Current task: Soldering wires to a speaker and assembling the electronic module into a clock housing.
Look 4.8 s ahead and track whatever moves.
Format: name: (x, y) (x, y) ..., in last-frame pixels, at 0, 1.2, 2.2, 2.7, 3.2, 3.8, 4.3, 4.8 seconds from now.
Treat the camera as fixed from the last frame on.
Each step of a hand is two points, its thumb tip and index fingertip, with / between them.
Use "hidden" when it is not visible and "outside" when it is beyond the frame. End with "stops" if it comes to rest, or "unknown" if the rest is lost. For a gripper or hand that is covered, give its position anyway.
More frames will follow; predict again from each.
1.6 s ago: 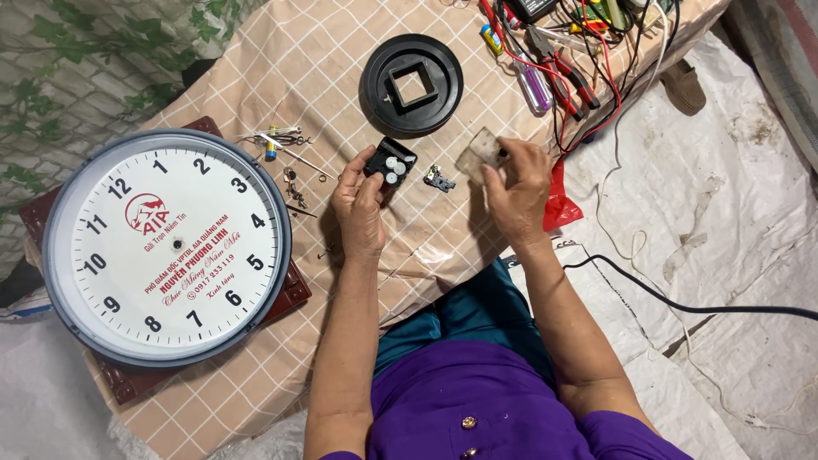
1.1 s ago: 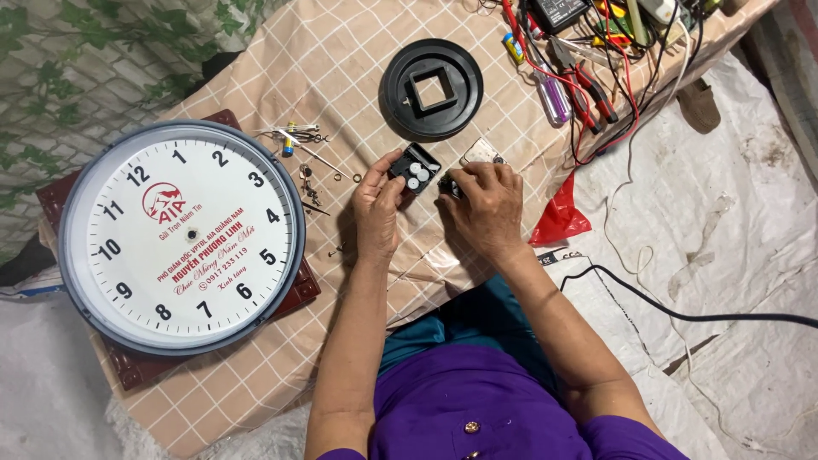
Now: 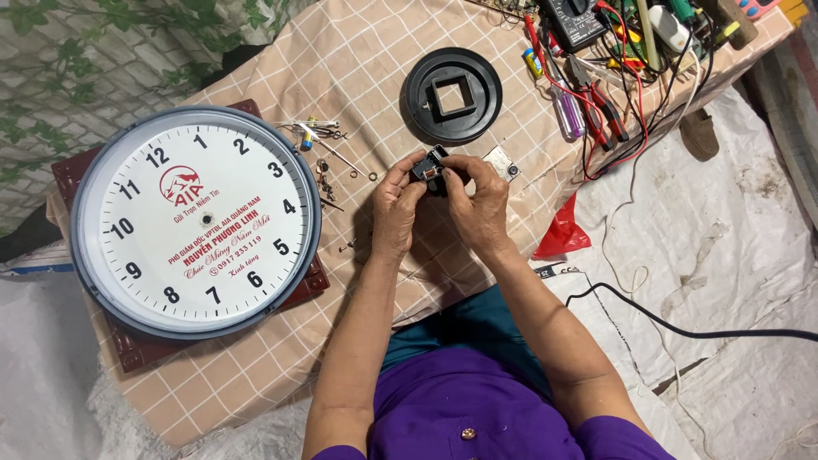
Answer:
right hand: (444, 171)/(442, 162) (438, 166)/(437, 161) (436, 187)/(439, 171) (460, 191)/(462, 177) (440, 193)/(442, 177) (443, 183)/(448, 172) (452, 181)/(454, 169) (443, 185)/(450, 170)

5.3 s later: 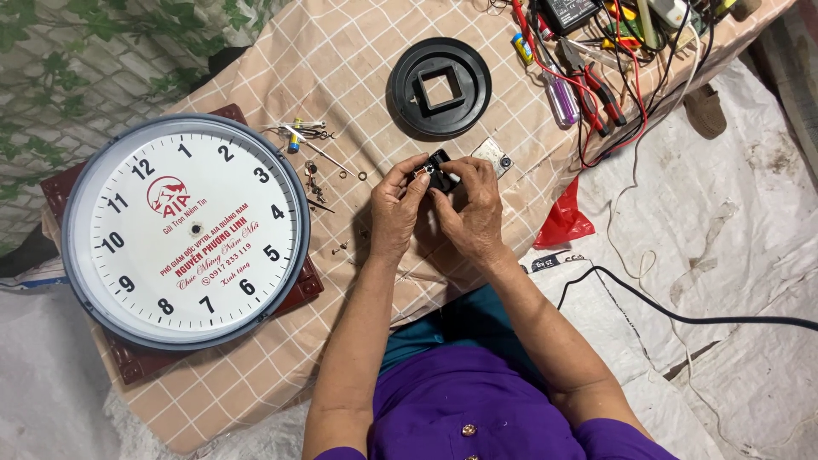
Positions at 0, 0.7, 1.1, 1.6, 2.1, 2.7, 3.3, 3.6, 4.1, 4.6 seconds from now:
black clock movement case with gears: (437, 172) (445, 173) (447, 185) (452, 191) (452, 193) (452, 196) (453, 191) (450, 192) (443, 190) (441, 189)
small copper coil circuit module: (424, 170) (436, 162) (440, 171) (444, 178) (444, 180) (444, 183) (443, 177) (439, 179) stops
left hand: (430, 179)/(426, 155) (450, 204)/(430, 146) (447, 213)/(436, 156) (448, 222)/(443, 163) (453, 224)/(446, 164) (454, 225)/(449, 166) (451, 219)/(444, 164) (431, 187)/(436, 167) (431, 185)/(428, 166) (427, 184)/(427, 165)
right hand: (429, 188)/(441, 164) (454, 189)/(454, 165) (460, 190)/(455, 167) (450, 198)/(433, 195) (448, 188)/(447, 170) (449, 181)/(450, 175) (443, 173)/(449, 167) (436, 177)/(441, 172) (444, 175)/(445, 159) (439, 180)/(441, 164)

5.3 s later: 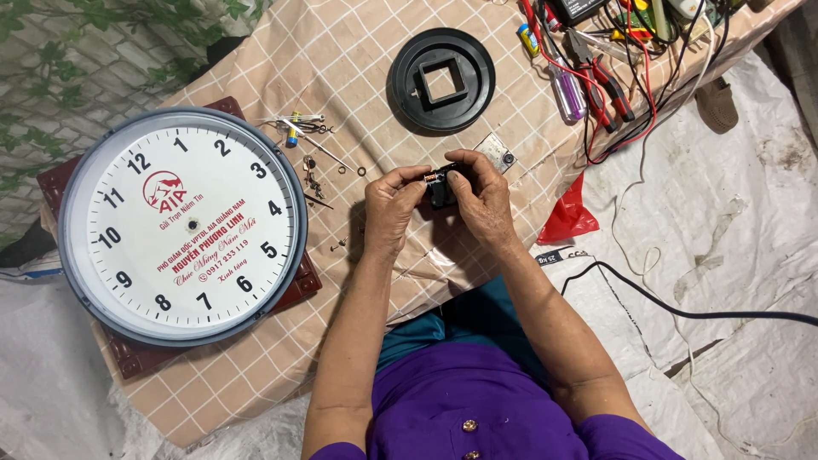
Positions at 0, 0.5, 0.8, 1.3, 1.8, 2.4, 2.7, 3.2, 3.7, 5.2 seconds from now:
black clock movement case with gears: (445, 187) (444, 186) (444, 180) (443, 178) (444, 167) (432, 167) (430, 165) stops
translucent plastic cover: (496, 152) (496, 152) (496, 152) (496, 152) (496, 152) (490, 158) (487, 158) (429, 164) (447, 169) hidden
small copper coil circuit module: (435, 179) (434, 177) (433, 171) (436, 170) (436, 157) (423, 156) (418, 155) stops
left hand: (429, 183)/(429, 163) (422, 187)/(422, 168) (427, 180)/(426, 161) (422, 184)/(423, 153) (448, 203)/(422, 143) (439, 194)/(415, 149) (436, 190)/(410, 148) (406, 169)/(407, 143) (396, 163)/(400, 145) (402, 162)/(403, 150)
right hand: (446, 175)/(445, 158) (443, 181)/(441, 162) (434, 195)/(450, 156) (436, 190)/(455, 150) (438, 177)/(463, 141) (484, 177)/(504, 142) (491, 169)/(508, 140) (421, 183)/(449, 150) (434, 181)/(461, 152) (449, 157)/(452, 159)

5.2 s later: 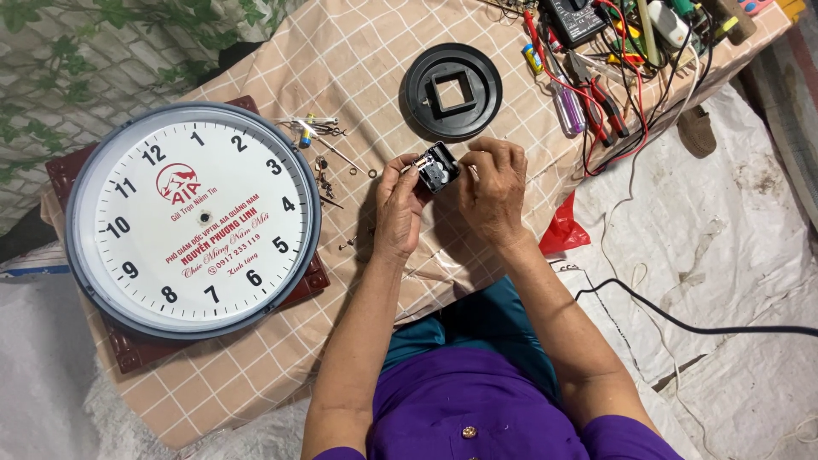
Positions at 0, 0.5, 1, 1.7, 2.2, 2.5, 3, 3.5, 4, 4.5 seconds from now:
translucent plastic cover: hidden (483, 159) (483, 159) (483, 163) (479, 165) (478, 165) (440, 169) stops
right hand: (460, 163)/(463, 165) (450, 188)/(448, 187) (440, 189)/(443, 187) (484, 181)/(505, 155) (470, 186)/(496, 154) (472, 182)/(493, 156) (432, 189)/(457, 157) (431, 186)/(452, 158) (429, 188)/(449, 160) (471, 177)/(471, 161)

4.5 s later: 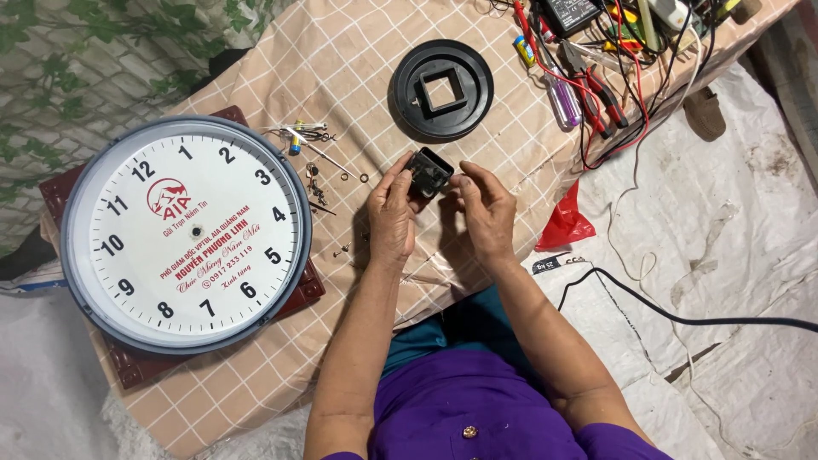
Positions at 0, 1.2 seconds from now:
right hand: (461, 179)/(460, 163) (438, 194)/(444, 165)

